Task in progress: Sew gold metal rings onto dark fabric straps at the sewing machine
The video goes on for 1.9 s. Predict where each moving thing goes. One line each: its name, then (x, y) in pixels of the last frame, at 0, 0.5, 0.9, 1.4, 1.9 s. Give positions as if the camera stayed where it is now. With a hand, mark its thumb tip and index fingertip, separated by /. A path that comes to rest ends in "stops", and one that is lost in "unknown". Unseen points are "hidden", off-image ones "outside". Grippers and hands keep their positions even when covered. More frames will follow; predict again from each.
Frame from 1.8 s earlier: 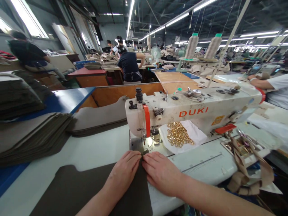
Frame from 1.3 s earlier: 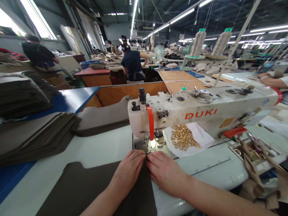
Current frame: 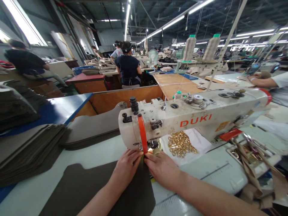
left hand: (142, 154)/(144, 155) (137, 161)/(144, 156) stops
right hand: (147, 166)/(145, 165) (146, 174)/(143, 172) (146, 173)/(144, 172) stops

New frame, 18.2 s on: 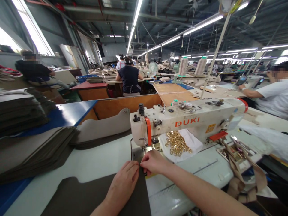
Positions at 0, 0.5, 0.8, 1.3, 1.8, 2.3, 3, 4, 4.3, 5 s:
dark olive fabric panel: (95, 198) (96, 198) (97, 197) (98, 196) (99, 195) (100, 195) (101, 194) (101, 192) (107, 180) (107, 177)
short dark strap with gold ring: (140, 165) hidden hidden hidden hidden hidden hidden (144, 160) (145, 154) (145, 153)
right hand: (143, 167)/(142, 172) (145, 165)/(143, 166) (146, 171)/(146, 174) (152, 187)/(149, 184) (144, 193)/(146, 186) (144, 187)/(143, 186) (144, 187)/(143, 185) (146, 172)/(145, 169) (147, 165)/(147, 163) (148, 162)/(147, 161)

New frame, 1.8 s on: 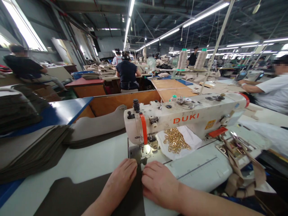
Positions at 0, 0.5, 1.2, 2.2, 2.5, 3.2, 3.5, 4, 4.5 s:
dark olive fabric panel: (92, 197) (94, 197) (94, 196) (95, 194) (101, 181) (102, 177) (100, 180) (101, 177) (101, 177)
short dark strap with gold ring: hidden hidden hidden (141, 158) (142, 152) stops
right hand: (140, 192)/(143, 185) (141, 186)/(140, 185) (141, 186)/(140, 184) (143, 171)/(142, 168) (145, 163)/(144, 161) (145, 160)/(145, 160) (145, 164)/(144, 163) (144, 166)/(144, 165) (144, 164)/(145, 165)

